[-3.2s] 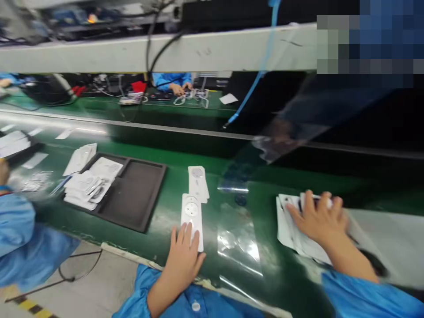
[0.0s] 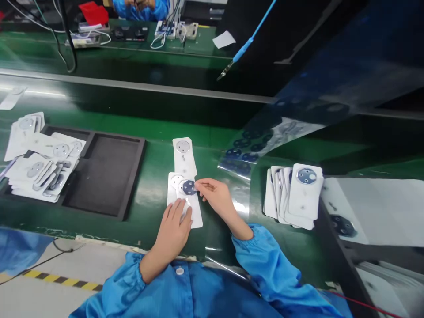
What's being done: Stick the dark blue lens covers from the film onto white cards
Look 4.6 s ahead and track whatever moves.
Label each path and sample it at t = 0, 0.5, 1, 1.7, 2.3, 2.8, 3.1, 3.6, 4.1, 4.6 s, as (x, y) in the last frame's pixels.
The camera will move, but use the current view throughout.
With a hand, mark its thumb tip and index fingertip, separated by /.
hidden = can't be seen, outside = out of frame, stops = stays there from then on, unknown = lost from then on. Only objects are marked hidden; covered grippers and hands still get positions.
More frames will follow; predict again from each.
white phone-back card: (191, 203) (189, 202) (190, 202) (191, 201) (191, 200) (191, 201) (193, 203) (198, 200) (304, 183) (301, 190)
dark blue lens cover: (189, 187) (185, 187) (186, 187) (186, 186) (186, 186) (185, 183) (190, 187) (194, 184) (309, 165) (305, 177)
left hand: (189, 221)/(192, 210) (188, 221)/(190, 206) (186, 220)/(191, 206) (186, 219)/(191, 205) (186, 219)/(191, 205) (185, 218)/(191, 205) (187, 220)/(192, 204) (188, 220)/(191, 202) (189, 218)/(188, 201) (188, 220)/(191, 207)
right hand: (195, 185)/(194, 187) (189, 183)/(190, 186) (190, 182)/(190, 185) (190, 181)/(189, 184) (190, 182)/(188, 185) (182, 185)/(193, 176) (198, 177)/(197, 176) (205, 183)/(199, 178) (326, 170)/(321, 156) (290, 185)/(314, 183)

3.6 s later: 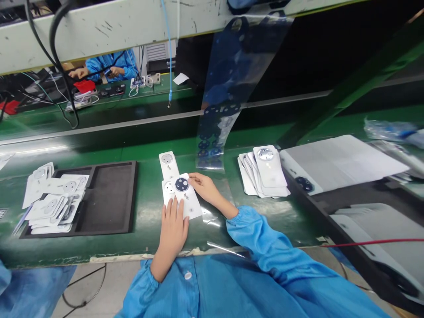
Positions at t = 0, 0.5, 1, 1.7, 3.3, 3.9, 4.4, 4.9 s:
white phone-back card: (188, 196) (259, 160) (267, 168) (268, 167) hidden hidden hidden hidden
dark blue lens cover: (182, 184) (256, 146) (265, 157) (266, 159) hidden hidden hidden hidden
stack of white cards with blue lens covers: (264, 172) (264, 172) (256, 172) (261, 170) (268, 175) (282, 201) (279, 194) (353, 220)
left hand: (185, 217)/(183, 200) (186, 215)/(181, 201) (185, 216)/(185, 204) (229, 222)/(236, 218) (278, 188)/(244, 160) (292, 217)/(261, 174) (284, 204)/(271, 183) (371, 239)/(353, 206)
right hand: (189, 180)/(185, 178) (265, 146)/(262, 139) (257, 166)/(274, 160) (247, 175)/(276, 173) (253, 183)/(273, 174) (254, 210)/(313, 190) (244, 211)/(293, 181) (302, 245)/(369, 202)

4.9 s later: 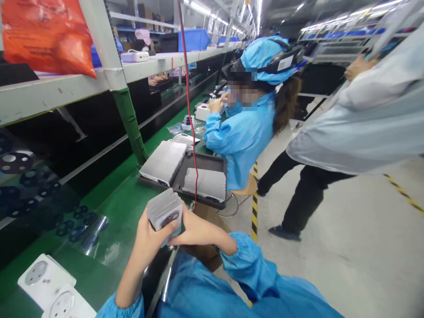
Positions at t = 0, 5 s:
right hand: (170, 249)/(171, 192) (231, 161)/(215, 160)

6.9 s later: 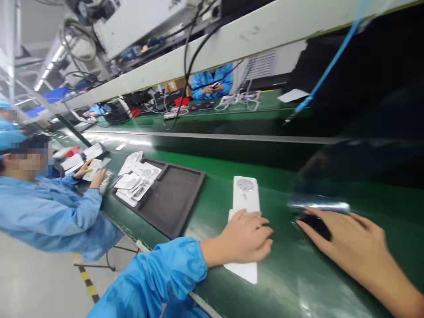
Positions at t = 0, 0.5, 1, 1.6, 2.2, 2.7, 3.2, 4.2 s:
white phone-back card: (241, 250) (241, 250) (241, 250) (241, 250) (246, 271) (250, 291) (244, 280) (249, 288)
clear film strip of lens covers: (344, 163) hidden hidden hidden hidden (310, 196) stops
left hand: (270, 243)/(268, 232) (283, 259)/(280, 228) (289, 264)/(283, 242) (278, 250)/(260, 220) unknown

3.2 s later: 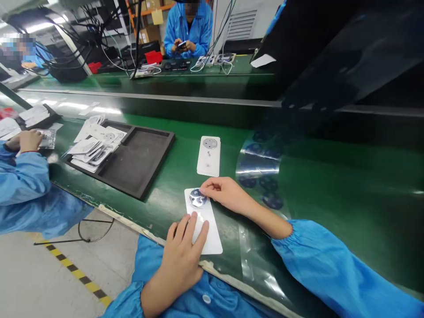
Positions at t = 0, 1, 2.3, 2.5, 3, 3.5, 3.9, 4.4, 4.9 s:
white phone-back card: (203, 221) (206, 225) (205, 218) (206, 217) (207, 218) (204, 216) (179, 167) stops
dark blue lens cover: (197, 197) (203, 186) (200, 197) (201, 197) (205, 200) (201, 196) (175, 157) stops
white phone-back card: hidden hidden hidden hidden hidden hidden hidden (220, 175) (217, 185)
dark blue lens cover: hidden hidden hidden hidden hidden hidden (256, 175) (271, 171) (252, 181)
small pile of white cards: (209, 155) (209, 155) (209, 155) (209, 155) (209, 155) (209, 155) (209, 155) (209, 155) (211, 166)
clear film strip of lens covers: (305, 102) (305, 102) (305, 102) (305, 102) (305, 102) (382, 36) (375, 35) (307, 120) (307, 120)
left hand: (206, 263)/(210, 229) (150, 137)/(145, 133) (203, 232)/(206, 219) (204, 232)/(207, 220) (204, 231)/(207, 223) (211, 225)/(209, 196) (197, 168)/(197, 155) (225, 251)/(224, 224) (232, 207)/(228, 180)
right hand: (201, 192)/(203, 196) (207, 185)/(206, 187) (203, 196)/(206, 198) (203, 197)/(206, 198) (208, 195)/(214, 199) (250, 173)/(248, 159) (249, 177)/(248, 170) (298, 160)/(275, 171) (258, 176)/(254, 171)

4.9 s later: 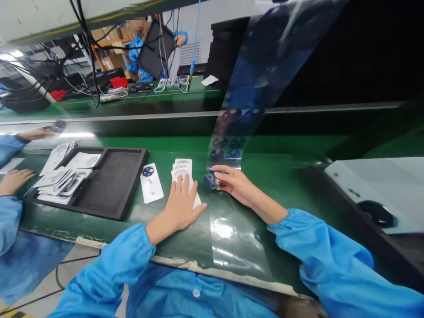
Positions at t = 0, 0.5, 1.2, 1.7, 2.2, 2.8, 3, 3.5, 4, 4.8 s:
white phone-back card: (187, 190) (195, 236) (192, 238) (192, 237) (193, 236) (196, 237) (197, 238) (162, 188) (158, 184) (156, 185)
dark blue lens cover: (211, 180) (186, 217) (182, 219) (183, 218) (185, 219) (190, 219) (188, 218) (164, 168) (155, 173) (154, 173)
small pile of white cards: (182, 174) (189, 209) (189, 209) (190, 208) (190, 208) (190, 208) (190, 208) (194, 228) stops
clear film strip of lens covers: (252, 88) (252, 88) (252, 88) (252, 88) (252, 88) (252, 88) (252, 88) (261, 91) (263, 79) (262, 91)
left hand: (204, 206)/(197, 183) (216, 272)/(200, 240) (217, 272)/(201, 241) (216, 271)/(200, 240) (216, 269)/(200, 240) (220, 275)/(199, 238) (223, 287)/(203, 244) (149, 223)/(165, 212) (171, 216)/(171, 201) (184, 222)/(189, 217)
right hand: (213, 175)/(213, 172) (190, 213)/(194, 214) (187, 216)/(195, 218) (188, 217)/(195, 217) (189, 215)/(195, 218) (193, 208)/(197, 206) (212, 188)/(211, 190) (225, 174)/(220, 159) (219, 169)/(217, 161) (219, 175)/(222, 171)

